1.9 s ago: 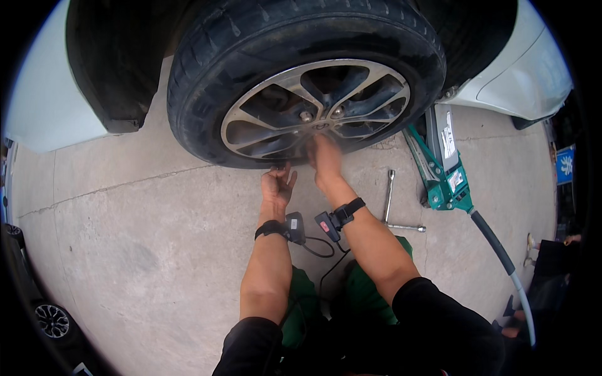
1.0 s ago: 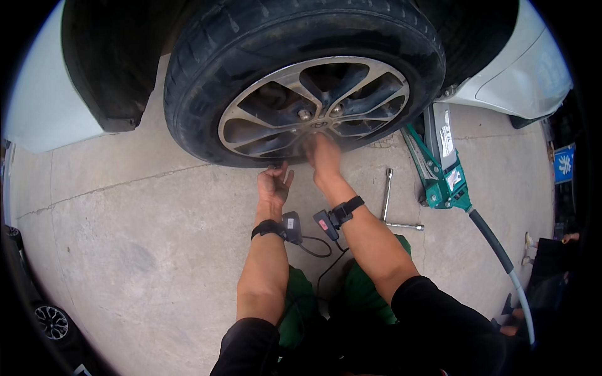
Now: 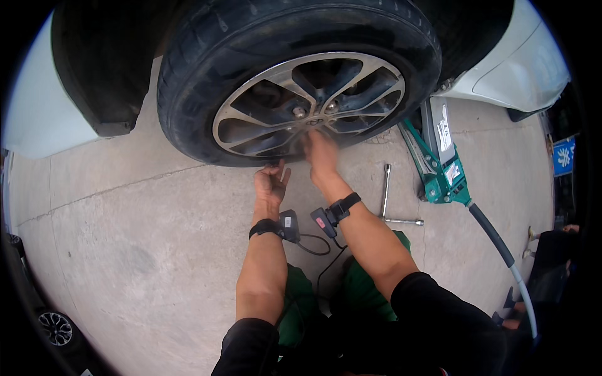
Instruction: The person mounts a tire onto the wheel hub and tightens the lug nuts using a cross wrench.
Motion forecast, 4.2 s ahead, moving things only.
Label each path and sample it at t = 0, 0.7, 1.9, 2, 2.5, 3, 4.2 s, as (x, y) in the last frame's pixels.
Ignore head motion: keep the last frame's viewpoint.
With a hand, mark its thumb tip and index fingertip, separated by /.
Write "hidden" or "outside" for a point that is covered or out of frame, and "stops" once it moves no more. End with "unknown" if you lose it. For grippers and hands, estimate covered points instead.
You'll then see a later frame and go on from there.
left hand: (277, 169)/(272, 166) (276, 169)/(272, 162) (284, 164)/(278, 159) (284, 163)/(279, 159) (283, 163)/(279, 157) (283, 163)/(280, 156) (283, 162)/(278, 160)
right hand: (314, 130)/(307, 135) (301, 125)/(296, 135) (310, 108)/(301, 113) stops

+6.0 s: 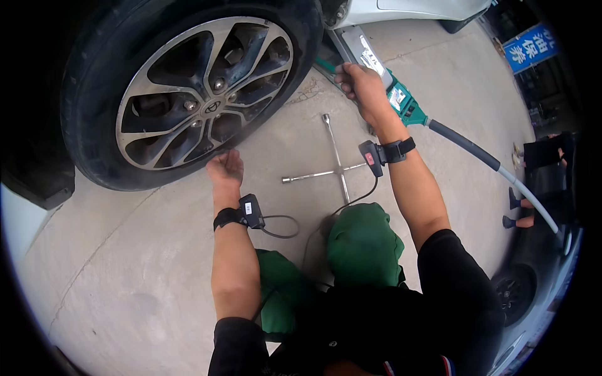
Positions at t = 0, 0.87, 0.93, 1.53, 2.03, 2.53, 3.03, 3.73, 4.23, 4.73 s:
chrome cross wrench: (340, 170) (347, 169) (352, 167) hidden hidden hidden (367, 174) (289, 191) (282, 191) (280, 186)
left hand: (224, 156)/(229, 151) (241, 144)/(225, 133) (269, 149)/(250, 136) (402, 199)/(394, 186) (395, 220)/(386, 212) (382, 235)/(373, 232) (275, 237)/(274, 243) (321, 201)/(335, 184) (318, 188)/(333, 173) (320, 195)/(342, 184)
right hand: (346, 72)/(336, 78) (351, 196)/(351, 200) (355, 193)/(355, 198) (350, 190)/(352, 197) (355, 186)/(358, 192) (368, 177)/(375, 188) (377, 198)/(385, 211) (326, 215)/(334, 224) (351, 239)/(359, 246) (351, 236)/(351, 242)

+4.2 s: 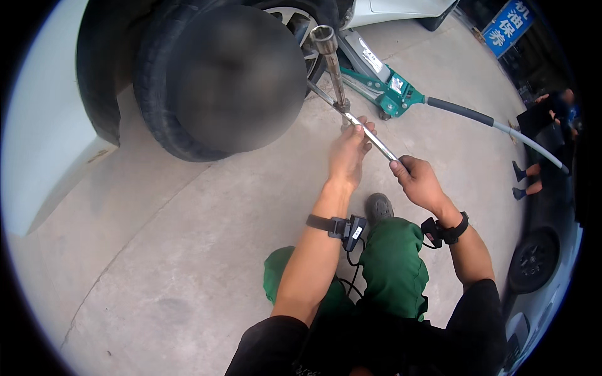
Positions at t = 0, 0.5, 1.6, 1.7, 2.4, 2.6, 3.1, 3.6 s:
chrome cross wrench: (342, 108) (336, 114) (341, 110) (338, 112) (338, 139) (331, 138) (327, 142) (318, 143)
left hand: (359, 125)/(365, 119) (362, 130)/(374, 127) (371, 130)/(382, 126) (369, 131)/(380, 128) (360, 148)/(366, 147) (352, 148)/(359, 147) (346, 150)/(350, 150) (352, 157)/(361, 162)
right hand: (393, 164)/(400, 175) (391, 169)/(391, 178) (401, 159)/(400, 178) (398, 160)/(399, 178) (386, 179)/(391, 191) (378, 179)/(384, 190) (374, 175)/(380, 188) (367, 178)/(372, 192)

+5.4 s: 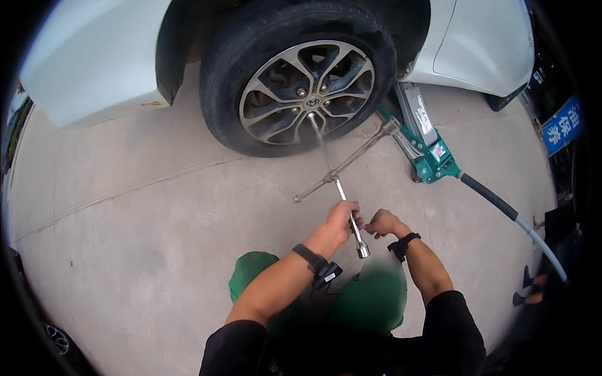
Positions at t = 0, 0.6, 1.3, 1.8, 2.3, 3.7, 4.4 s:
left hand: (359, 202)/(360, 208) (361, 198)/(363, 204) (360, 196)/(364, 202) (355, 192)/(358, 197) (348, 184)/(357, 189) (356, 190)/(358, 196) (355, 189)/(352, 195)
right hand: (371, 220)/(372, 221) (372, 151)/(368, 130) (372, 190)/(368, 180) (333, 231)/(332, 225) (311, 184)/(293, 157) (392, 118)/(394, 122) (381, 156)/(385, 156)

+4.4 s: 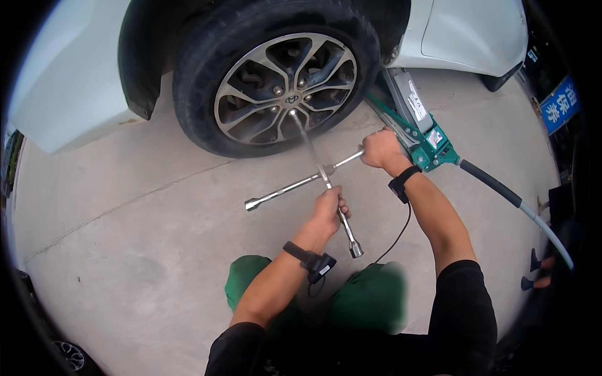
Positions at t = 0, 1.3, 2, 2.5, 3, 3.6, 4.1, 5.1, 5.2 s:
chrome cross wrench: (325, 171) (336, 168) (344, 153) (343, 153) (342, 152) (338, 158) stops
left hand: (341, 189)/(339, 195) (353, 188)/(344, 199) (363, 170)/(362, 180) (364, 169)/(370, 174) (361, 173)/(364, 177) (360, 173)/(360, 180) (362, 173)/(363, 178) (366, 182)/(366, 200) (364, 182)/(362, 202)
right hand: (368, 151)/(373, 150) (385, 149)/(384, 149) (388, 149)/(374, 128) (395, 216)/(384, 225) (374, 158)/(376, 138) (404, 136)/(402, 118) (390, 125)/(393, 123) (391, 105)/(393, 104) (391, 109)/(392, 108)

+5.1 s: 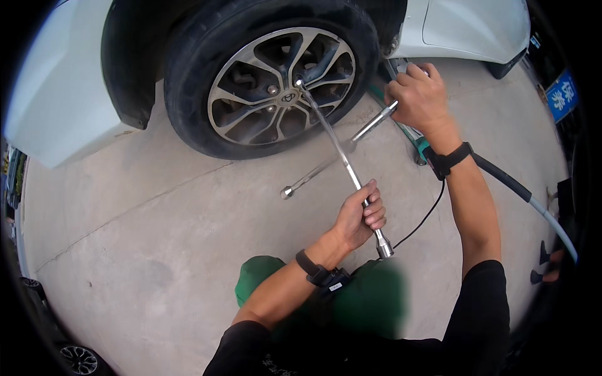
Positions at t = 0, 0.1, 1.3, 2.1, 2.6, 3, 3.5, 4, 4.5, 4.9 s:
chrome cross wrench: (343, 152) (343, 153) (344, 154) (351, 154) (342, 174) (323, 173) (323, 165) (320, 167) (323, 163) (315, 169)
left hand: (374, 182)/(373, 201) (371, 183)/(369, 203) (377, 180)/(372, 198) (389, 178)/(383, 198) (386, 194)/(378, 215) (368, 194)/(359, 214) (362, 191)/(356, 205) (351, 186)/(349, 196) (341, 180)/(341, 187) (334, 177)/(337, 180)
right hand: (398, 100)/(401, 99) (398, 104)/(400, 103) (392, 94)/(394, 75) (394, 93)/(408, 102) (382, 111)/(402, 121) (361, 110)/(383, 120) (353, 148)/(313, 129) (373, 210)/(371, 210) (382, 213)/(374, 215) (380, 210)/(372, 212)

